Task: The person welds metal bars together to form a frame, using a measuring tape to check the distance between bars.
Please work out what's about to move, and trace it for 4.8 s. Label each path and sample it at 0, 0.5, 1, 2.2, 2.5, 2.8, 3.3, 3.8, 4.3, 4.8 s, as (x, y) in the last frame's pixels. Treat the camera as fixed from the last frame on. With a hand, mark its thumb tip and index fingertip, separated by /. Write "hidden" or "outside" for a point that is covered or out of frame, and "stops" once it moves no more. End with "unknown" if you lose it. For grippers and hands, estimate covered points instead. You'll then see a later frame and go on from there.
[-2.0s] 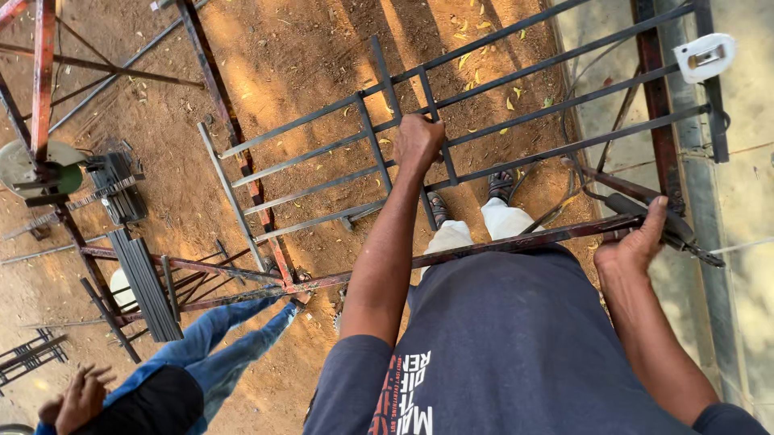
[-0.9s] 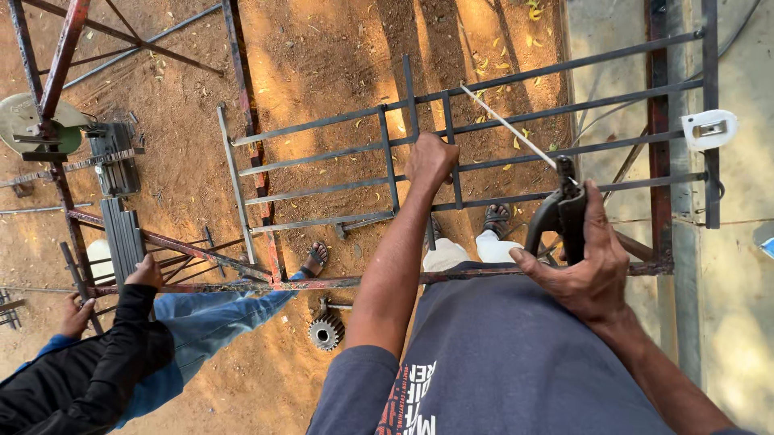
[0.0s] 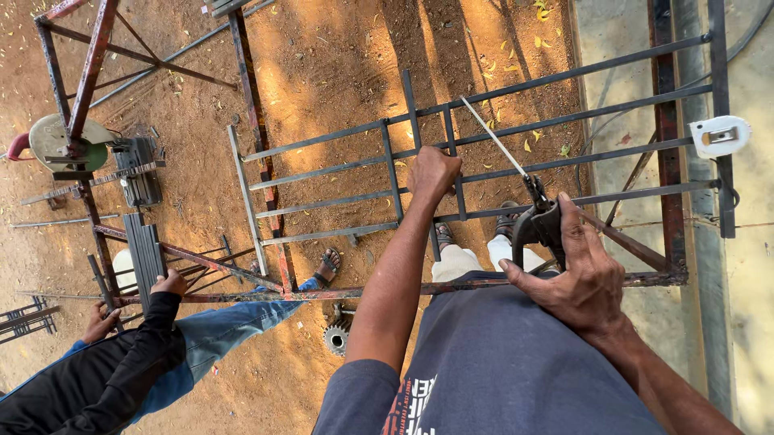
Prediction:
black welding electrode holder with rod: (548, 225) (549, 224) (551, 225) (581, 217) (586, 215) (598, 215) (604, 221) (669, 210) (665, 223) (727, 181)
short dark metal bar: (455, 162) (455, 162) (456, 168) (467, 164) (468, 163) (475, 166) (481, 164) (487, 165) stops
left hand: (446, 163)/(450, 171) (448, 163)/(450, 165) (453, 159)/(455, 168) (462, 163)/(464, 168) (464, 162)/(464, 168) (478, 156)/(471, 167) (484, 158)/(477, 165) (486, 161)/(482, 166) (494, 163)/(493, 167) (495, 163)/(487, 171)
right hand: (508, 270)/(566, 195) (509, 271)/(568, 196) (514, 271)/(577, 197) (532, 267)/(605, 186) (536, 268)/(611, 186) (545, 273)/(628, 186) (560, 273)/(641, 184) (607, 263)/(680, 177) (602, 282)/(698, 179) (673, 238)/(727, 140)

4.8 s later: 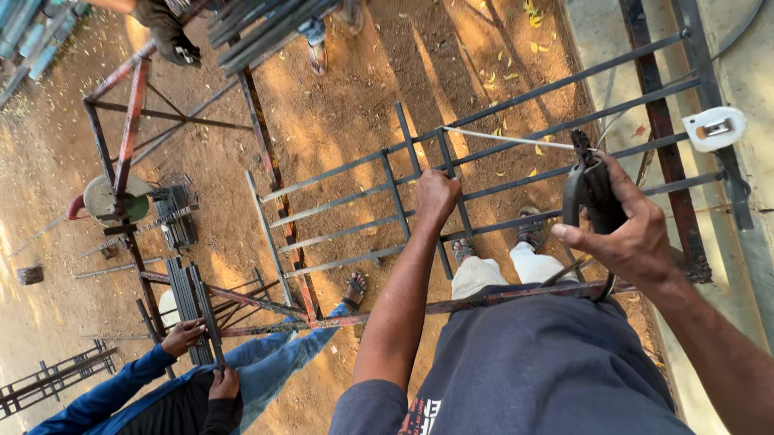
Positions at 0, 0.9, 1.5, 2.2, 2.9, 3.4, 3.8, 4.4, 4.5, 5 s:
black welding electrode holder with rod: (593, 187) (640, 257) (586, 315) outside outside outside (741, 319) (686, 306) (685, 302) (691, 284)
white tape measure: (715, 128) (715, 128) (715, 128) (715, 128) (715, 128) (715, 128) (715, 128) (715, 128) (715, 128) (734, 123)
short dark metal bar: (455, 182) (464, 177) (442, 211) (459, 196) (469, 184) (466, 181) (461, 185) (460, 186) (462, 186) (467, 183)
left hand: (457, 182)/(452, 189) (470, 161)/(469, 182) (439, 185)/(450, 211) (467, 188)/(469, 187) (473, 183)/(468, 178) (469, 179)/(462, 174) (463, 179)/(460, 177) (462, 183)/(462, 188) (462, 184)/(461, 189) (471, 180)/(465, 178)
right hand: (559, 234)/(593, 156) (582, 293)/(640, 244) (526, 335)/(593, 316) outside outside (767, 315)/outside (704, 279)/outside (659, 291)/(677, 290) (655, 302)/(652, 321) (686, 158)/(739, 115)

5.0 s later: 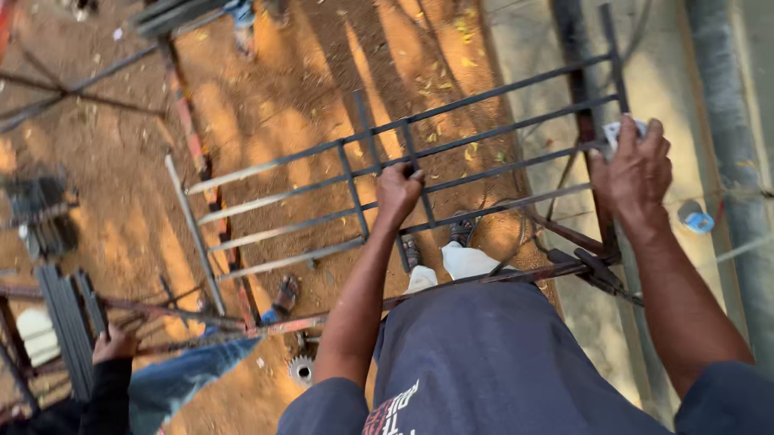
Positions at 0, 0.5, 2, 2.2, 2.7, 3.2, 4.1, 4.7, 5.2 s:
white tape measure: (624, 133) (528, 141) (546, 88) (536, 88) (534, 86) (534, 83) (535, 82) (614, 145) (554, 172)
right hand: (596, 157)/(632, 124) (544, 128)/(527, 122) (531, 113)/(534, 102) (528, 109)/(527, 101) (525, 107)/(522, 99) (522, 106)/(521, 98) (524, 104)/(522, 95) (577, 171)/(577, 162) (544, 191)/(542, 185)

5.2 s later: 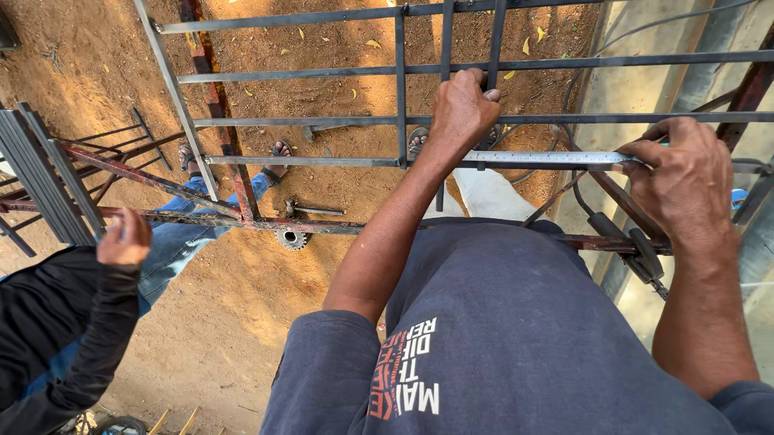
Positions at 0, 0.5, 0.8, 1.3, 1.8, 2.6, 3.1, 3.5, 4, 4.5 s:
white tape measure: (663, 155) (662, 156) (664, 156) (662, 156) (663, 155) outside (731, 18) (741, 6) outside (721, 102)
right hand: (630, 167)/(632, 160) (623, 169)/(631, 162) (624, 168)/(631, 161) (622, 168)/(630, 160) (626, 167)/(629, 160) (692, 117)/(702, 104) (677, 43)/(684, 28) (689, 32)/(690, 18) (686, 22)/(693, 8) (692, 107)/(723, 75)

